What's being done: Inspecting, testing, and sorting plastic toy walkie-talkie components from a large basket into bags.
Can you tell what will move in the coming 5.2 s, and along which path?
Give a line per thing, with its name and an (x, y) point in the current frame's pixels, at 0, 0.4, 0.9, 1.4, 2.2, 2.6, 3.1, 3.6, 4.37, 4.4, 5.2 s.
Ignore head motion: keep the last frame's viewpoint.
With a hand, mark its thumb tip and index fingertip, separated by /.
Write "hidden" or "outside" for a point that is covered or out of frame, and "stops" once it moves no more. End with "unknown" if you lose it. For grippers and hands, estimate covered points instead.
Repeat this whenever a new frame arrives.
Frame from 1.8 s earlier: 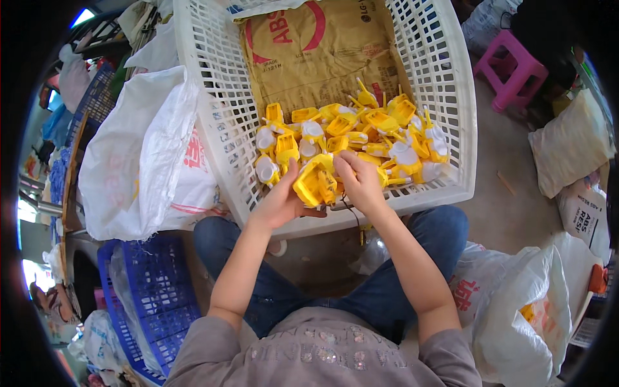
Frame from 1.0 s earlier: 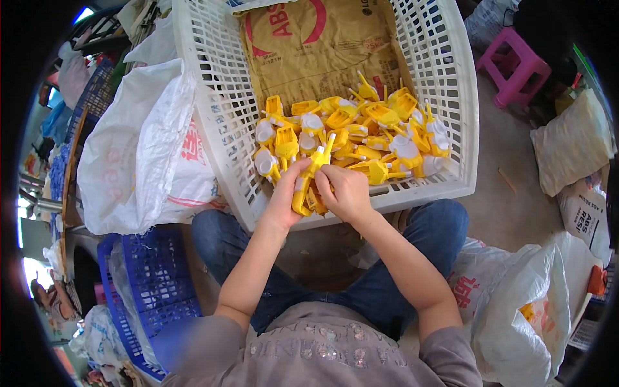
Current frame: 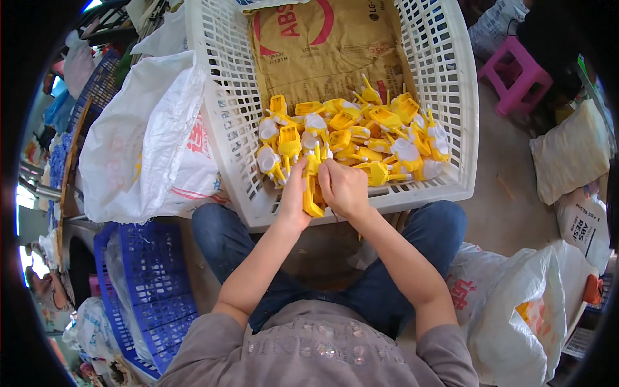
yellow and white toy walkie-talkie: (311, 184) (333, 154) (323, 166) (302, 177) (293, 170) (298, 167) (105, 138) hidden hidden hidden hidden
yellow and white toy walkie-talkie: (268, 160) (268, 160) (268, 160) (268, 160) (268, 160) (268, 160) (268, 160) (267, 157) (303, 184) (307, 184) (307, 188)
yellow battery tester with wires: (320, 193) (315, 191) (308, 188) (284, 195) (296, 201) (303, 205) (352, 161) (357, 156) (326, 176) (328, 174) (320, 195)
left hand: (302, 158)/(320, 158) (289, 140)/(320, 136) (276, 156)/(302, 140) (272, 165)/(286, 154) (246, 158)/(282, 139) (241, 160)/(268, 136) (110, 126)/(79, 120) (282, 180)/(283, 176) (298, 147)/(316, 145) (297, 147)/(318, 145) (308, 156)/(319, 156)
right hand: (322, 168)/(327, 175) (363, 143)/(348, 146) (332, 167)/(328, 157) (315, 203)/(323, 174) (318, 194)/(299, 178) (316, 189)/(302, 169) (350, 148)/(345, 147) (356, 140)/(351, 141) (325, 171)/(324, 172) (324, 171)/(324, 172) (317, 180)/(323, 180)

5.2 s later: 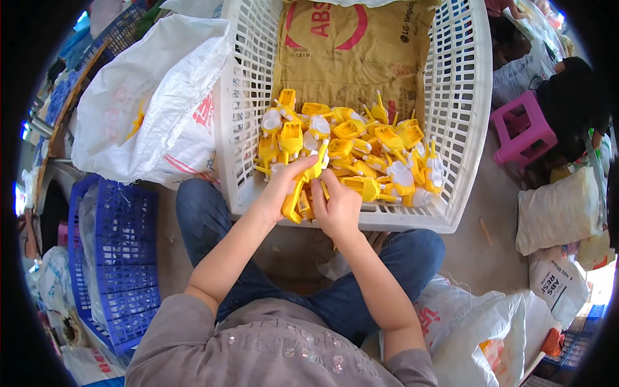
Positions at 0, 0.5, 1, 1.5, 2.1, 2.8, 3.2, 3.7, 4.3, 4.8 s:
yellow and white toy walkie-talkie: (302, 189) (309, 197) (307, 180) (329, 189) (313, 182) (319, 169) (308, 190) (313, 169) (312, 167) (299, 171)
yellow battery tester with wires: (314, 198) (324, 188) (332, 190) (311, 209) (296, 201) (297, 180) (307, 162) hidden hidden (324, 182)
left hand: (312, 157)/(321, 160) (298, 163)/(312, 160) (301, 144)/(315, 146) (288, 182)/(326, 153) (274, 177)/(300, 152) (324, 197)/(320, 154) (295, 198)/(304, 147) (308, 189)/(298, 153) (311, 191)/(310, 160) (289, 178)/(309, 179)
right hand: (315, 183)/(320, 184) (319, 175)/(325, 178) (322, 179)/(324, 183) (316, 190)/(304, 184) (317, 180)/(310, 168) (330, 180)/(340, 149) (318, 203)/(325, 152) (317, 183)/(331, 156) (348, 162)/(344, 152) (318, 194)/(325, 171)

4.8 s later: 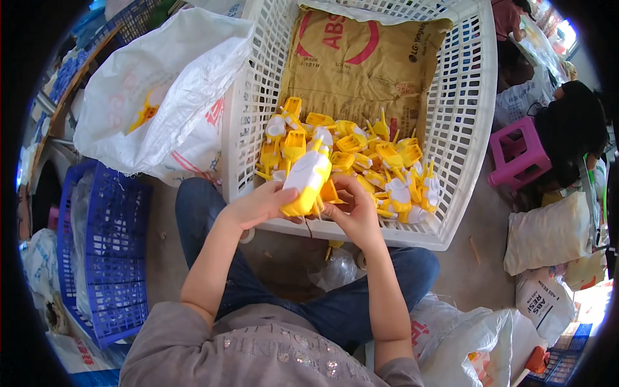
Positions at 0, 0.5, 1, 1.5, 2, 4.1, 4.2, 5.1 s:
yellow and white toy walkie-talkie: (307, 181) (301, 197) (307, 200) (306, 208) (325, 183) (314, 229) (316, 229) (293, 175)
yellow battery tester with wires: (328, 193) (310, 209) (319, 209) (321, 203) hidden (291, 226) (291, 226) hidden
left hand: (296, 187)/(313, 190) (304, 180)/(317, 184) (311, 179)/(324, 182) (298, 184)/(307, 179) (321, 174)/(305, 141) (293, 213)/(324, 208) (296, 207)/(327, 208) (255, 151)/(308, 146)
right hand: (322, 205)/(330, 183) (311, 211)/(318, 197) (314, 198)/(321, 199) (316, 191)/(323, 195) (332, 193)/(325, 185) (335, 190)/(332, 191) (337, 191)/(335, 192) (341, 183)/(330, 177)

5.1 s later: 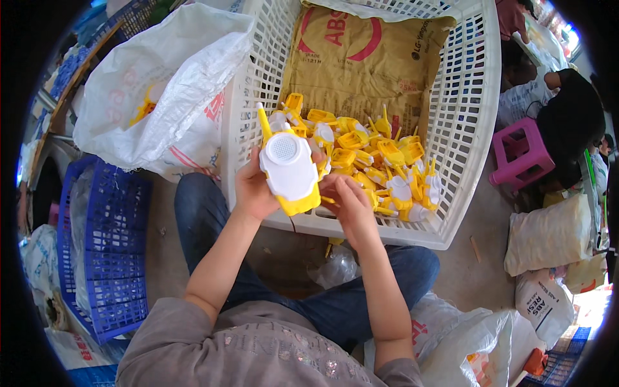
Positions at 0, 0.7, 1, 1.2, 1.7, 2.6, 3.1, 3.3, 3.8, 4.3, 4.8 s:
yellow and white toy walkie-talkie: (290, 171) (331, 177) (330, 180) (317, 191) (297, 181) (307, 186) (306, 184) (308, 194) (277, 152) hidden hidden
yellow battery tester with wires: hidden hidden hidden (289, 195) hidden hidden hidden hidden (330, 213) (330, 202) (406, 184)
left hand: (252, 147)/(306, 142) (327, 205)/(321, 168) (316, 193)/(318, 161) (277, 183)/(313, 165) (264, 167)/(294, 156) (280, 174)/(300, 165) (262, 171)/(310, 144) (260, 179)/(313, 146) (205, 169)/(245, 105) (270, 141)/(277, 98) (368, 162)/(372, 152)
right hand: (340, 180)/(329, 173) (329, 196)/(340, 166) (329, 198)/(330, 171) (323, 208)/(310, 185) (324, 194)/(336, 174) (306, 218)/(326, 189) (326, 200)/(316, 178) (327, 204)/(318, 178) (345, 189)/(326, 191) (333, 190)/(333, 189) (420, 187)/(408, 172)

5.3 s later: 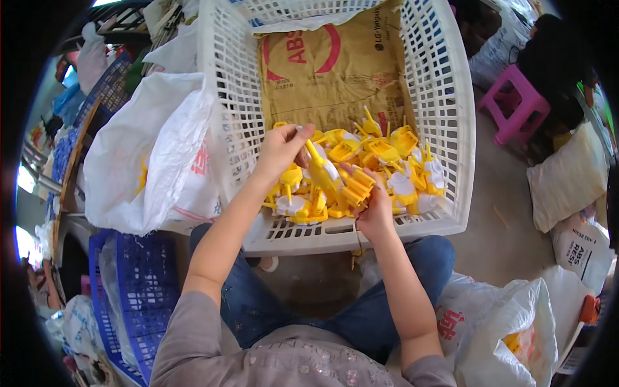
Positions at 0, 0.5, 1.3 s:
yellow and white toy walkie-talkie: (327, 178) (324, 199) (306, 216)
yellow battery tester with wires: (357, 187) (349, 198) (315, 222)
left hand: (310, 129)/(306, 145) (308, 153)/(315, 155) (306, 189)/(319, 192)
right hand: (367, 170)/(348, 164) (356, 191)/(340, 187) (313, 212)/(320, 212)

